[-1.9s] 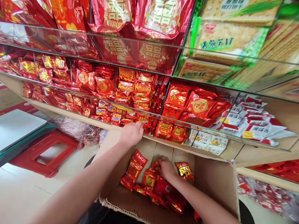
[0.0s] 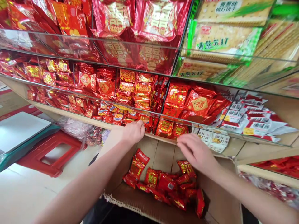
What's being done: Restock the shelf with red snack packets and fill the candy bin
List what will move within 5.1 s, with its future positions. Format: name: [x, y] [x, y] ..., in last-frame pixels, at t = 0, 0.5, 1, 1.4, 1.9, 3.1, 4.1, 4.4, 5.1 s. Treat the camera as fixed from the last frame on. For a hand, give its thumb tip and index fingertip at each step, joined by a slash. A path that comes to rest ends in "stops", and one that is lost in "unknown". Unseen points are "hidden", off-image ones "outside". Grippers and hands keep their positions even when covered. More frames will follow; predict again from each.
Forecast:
red and gold snack packet: [136, 169] [136, 169] [136, 169] [136, 169] [141, 165] [165, 127] [163, 129] [162, 128] [160, 129]
right hand: [177, 148]/[173, 145] [155, 176]/[156, 171] [157, 173]/[155, 174] [152, 171]/[151, 164] [147, 170]/[147, 171] [177, 124]/[176, 121] [167, 130]/[166, 124] [164, 130]/[163, 123] [165, 130]/[157, 123]

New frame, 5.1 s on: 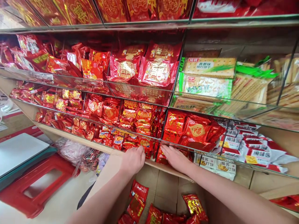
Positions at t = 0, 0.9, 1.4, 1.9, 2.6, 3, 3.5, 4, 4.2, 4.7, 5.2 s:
red and gold snack packet: [154, 216] [154, 216] [154, 216] [154, 216] [167, 196] [184, 217] [204, 163] hidden hidden hidden hidden
left hand: [143, 150]/[142, 154] [142, 150]/[142, 154] [143, 151]/[142, 154] [144, 151]/[142, 154] [157, 193]/[156, 178] outside/[180, 204] [151, 152]/[148, 154] stops
right hand: [168, 155]/[160, 148] [170, 159]/[162, 149] [169, 159]/[164, 158] [165, 222]/[159, 203] [180, 210]/[185, 217] outside/[194, 218] [208, 166]/[202, 158] [195, 159]/[194, 159] [195, 157]/[193, 159] [196, 158]/[194, 159] [202, 165]/[201, 162]

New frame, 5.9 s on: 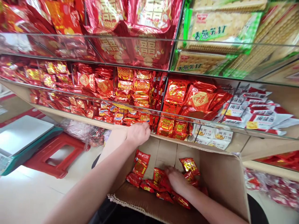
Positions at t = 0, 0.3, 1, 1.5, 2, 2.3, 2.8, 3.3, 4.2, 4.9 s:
red and gold snack packet: [164, 180] [164, 174] [188, 162] [199, 158] [194, 130] [188, 132] hidden hidden hidden hidden
left hand: [147, 127]/[146, 129] [147, 128]/[146, 129] [172, 169]/[176, 167] [165, 166]/[176, 164] [153, 125]/[153, 124] [150, 125]/[150, 127] [149, 125]/[150, 127] [149, 126]/[149, 128] stops
right hand: [170, 178]/[164, 172] [168, 173]/[168, 172] [199, 166]/[197, 162] [203, 169]/[197, 160] [203, 137]/[194, 133] [191, 135]/[186, 132] [192, 129]/[189, 129] [190, 126]/[187, 124] [183, 134]/[186, 134] [173, 175]/[170, 175]

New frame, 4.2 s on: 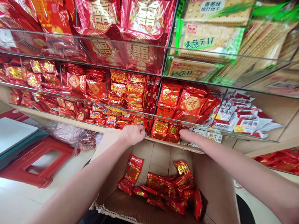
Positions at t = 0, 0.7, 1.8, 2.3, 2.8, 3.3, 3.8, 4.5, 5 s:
red and gold snack packet: [165, 185] [165, 186] [172, 167] [184, 134] [159, 131] [156, 132] [156, 132] [157, 132] [159, 131]
left hand: [142, 130]/[142, 132] [144, 132]/[143, 133] [173, 174]/[170, 163] [148, 138]/[140, 144] [146, 137]/[141, 143] [146, 134]/[142, 140] stops
right hand: [177, 138]/[180, 137] [167, 181]/[164, 181] [183, 173]/[181, 166] [188, 138]/[187, 134] [163, 137]/[164, 132] [159, 137]/[162, 133] [160, 134]/[160, 128] [162, 136]/[159, 126] [161, 142]/[159, 141]

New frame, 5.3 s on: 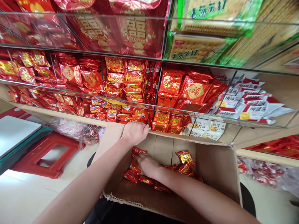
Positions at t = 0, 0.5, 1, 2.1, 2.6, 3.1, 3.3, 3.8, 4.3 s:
red and gold snack packet: [136, 164] [149, 155] [184, 128] hidden [174, 124] stops
red and gold snack packet: [140, 152] [140, 152] [140, 152] [140, 152] [140, 152] [140, 152] [140, 152] [133, 163] [145, 162]
left hand: [149, 125]/[143, 131] [149, 125]/[143, 130] [150, 126]/[145, 130] [151, 126]/[151, 128] stops
right hand: [140, 166]/[137, 160] [150, 162]/[149, 155] [189, 126]/[190, 126] unknown

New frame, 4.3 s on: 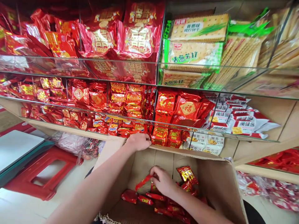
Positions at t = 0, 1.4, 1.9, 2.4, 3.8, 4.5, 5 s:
red and gold snack packet: [145, 181] [174, 152] hidden hidden [178, 139] [181, 139] [185, 140]
left hand: [151, 143]/[150, 142] [179, 153]/[172, 151] [145, 136]/[144, 138] [145, 137]/[144, 139] [145, 138]/[145, 141] [144, 143]/[144, 145] [149, 139]/[147, 140]
right hand: [154, 181]/[149, 179] [183, 163]/[181, 161] [188, 139]/[186, 140] [181, 135]/[180, 137] [181, 138]/[179, 139] [184, 140]/[180, 139] [182, 154]/[180, 152]

